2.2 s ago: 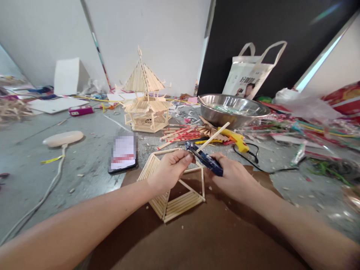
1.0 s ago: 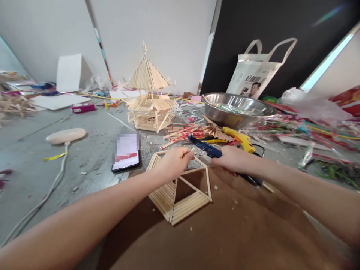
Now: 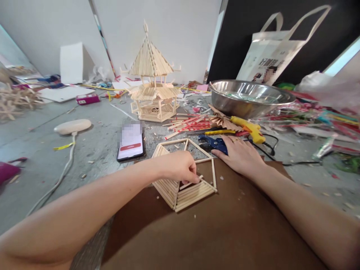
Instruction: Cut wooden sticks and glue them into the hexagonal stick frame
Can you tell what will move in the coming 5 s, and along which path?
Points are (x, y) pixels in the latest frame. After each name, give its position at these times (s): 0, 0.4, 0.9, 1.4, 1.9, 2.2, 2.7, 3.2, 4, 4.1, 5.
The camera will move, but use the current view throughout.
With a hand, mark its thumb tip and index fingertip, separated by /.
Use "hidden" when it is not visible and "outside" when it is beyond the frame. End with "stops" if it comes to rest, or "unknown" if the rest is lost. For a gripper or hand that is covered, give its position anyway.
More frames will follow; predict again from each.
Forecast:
yellow hot glue gun: (249, 127) (249, 127) (249, 127) (249, 127) (249, 127) (249, 127) (249, 127) (249, 127) (249, 127) (249, 127) (259, 118)
wooden stick: (192, 181) (188, 185) (189, 186) (189, 186) (190, 186) (190, 187) (188, 186) (188, 186) (189, 186) (189, 187) (196, 149)
left hand: (198, 181)/(191, 184) (197, 183)/(187, 187) (197, 186)/(189, 189) (198, 185)/(191, 187) (200, 186)/(193, 186) (200, 186)/(192, 186) (195, 186)/(192, 186) (190, 185)/(192, 186) (191, 186)/(193, 186) (191, 185)/(193, 186) (200, 148)/(195, 149)
right hand: (214, 149)/(221, 138) (215, 149)/(221, 137) (215, 149)/(221, 137) (214, 149)/(221, 138) (215, 149)/(221, 137) (215, 149)/(221, 137) (215, 149)/(220, 138) (215, 149)/(221, 137) (215, 149)/(220, 137) (215, 149)/(220, 137) (254, 130)/(257, 130)

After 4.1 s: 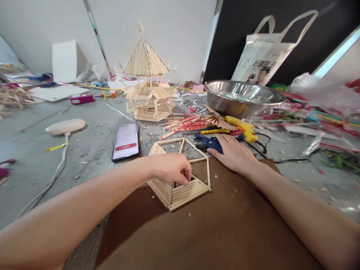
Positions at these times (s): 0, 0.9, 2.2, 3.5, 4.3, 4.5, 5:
yellow hot glue gun: (244, 127) (252, 117) (230, 147) (230, 147) (237, 138) stops
wooden stick: (183, 185) (191, 147) (180, 134) (181, 135) (191, 145) stops
left hand: (186, 184)/(188, 185) (194, 147)/(189, 147) (182, 132)/(178, 134) (184, 133)/(180, 137) (195, 144)/(190, 144) stops
right hand: (210, 148)/(215, 136) (247, 129)/(250, 129) (216, 159)/(213, 154) (217, 156)/(215, 154) (220, 148)/(228, 156) (220, 148)/(223, 152) (220, 148)/(223, 152)

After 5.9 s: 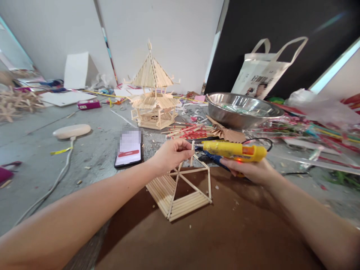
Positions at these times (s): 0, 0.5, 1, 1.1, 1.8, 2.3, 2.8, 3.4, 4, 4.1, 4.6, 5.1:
yellow hot glue gun: (237, 151) (256, 132) (249, 140) (248, 141) (248, 145) stops
wooden stick: (192, 153) (192, 159) (190, 178) (190, 180) (187, 190) (187, 192) (186, 193) stops
left hand: (195, 152)/(192, 153) (196, 159)/(194, 160) (193, 180)/(191, 178) (192, 182)/(191, 180) (188, 191)/(190, 191) (188, 193)/(189, 193) (188, 195)/(189, 195) (188, 194)/(190, 195) (186, 194)/(188, 195) (187, 193)/(189, 194) (186, 194)/(188, 195) (184, 196)/(189, 195)
right hand: (220, 161)/(231, 167) (243, 140)/(241, 140) unknown

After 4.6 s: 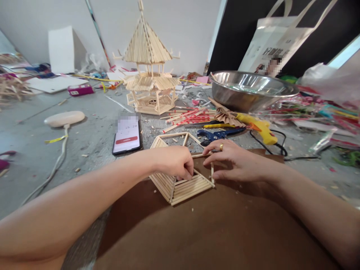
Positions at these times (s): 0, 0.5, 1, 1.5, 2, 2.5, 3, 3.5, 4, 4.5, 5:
right hand: (215, 178)/(206, 168) (216, 178)/(206, 168) (215, 178)/(205, 168) (217, 185)/(205, 171) stops

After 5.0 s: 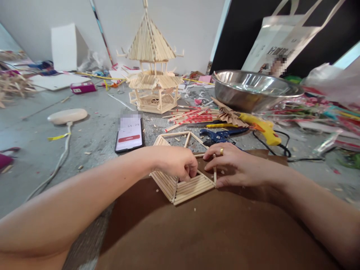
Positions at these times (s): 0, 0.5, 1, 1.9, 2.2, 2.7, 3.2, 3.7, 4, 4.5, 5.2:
left hand: (188, 181)/(193, 180) (187, 181)/(192, 181) (188, 161)/(194, 163) (189, 151)/(190, 146) (190, 151)/(190, 147) (189, 151)/(190, 147) (189, 151)/(190, 147) (188, 151)/(190, 147) (189, 151)/(190, 148) (191, 152)/(190, 148) (191, 145)/(191, 140)
right hand: (220, 187)/(206, 172) (220, 187)/(207, 173) (202, 179)/(194, 179) (177, 180)/(180, 185) (178, 180)/(181, 187) (179, 179)/(182, 187) (180, 180)/(185, 188) (182, 179)/(191, 187) (184, 178)/(191, 187) (184, 172)/(182, 181) (211, 162)/(203, 160)

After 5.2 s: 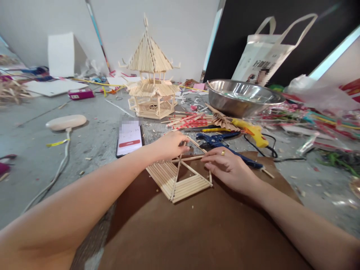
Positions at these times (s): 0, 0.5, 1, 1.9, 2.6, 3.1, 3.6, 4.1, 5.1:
left hand: (189, 148)/(189, 144) (189, 148)/(189, 143) (183, 140)/(185, 138) (188, 164)/(194, 135) (185, 179)/(199, 145) unknown
right hand: (208, 164)/(201, 162) (207, 165)/(200, 161) (215, 153)/(209, 152) (215, 154)/(210, 151) (213, 155)/(208, 154) (212, 156)/(208, 155) (212, 156)/(207, 155) (212, 156)/(208, 155) (186, 182)/(182, 183)

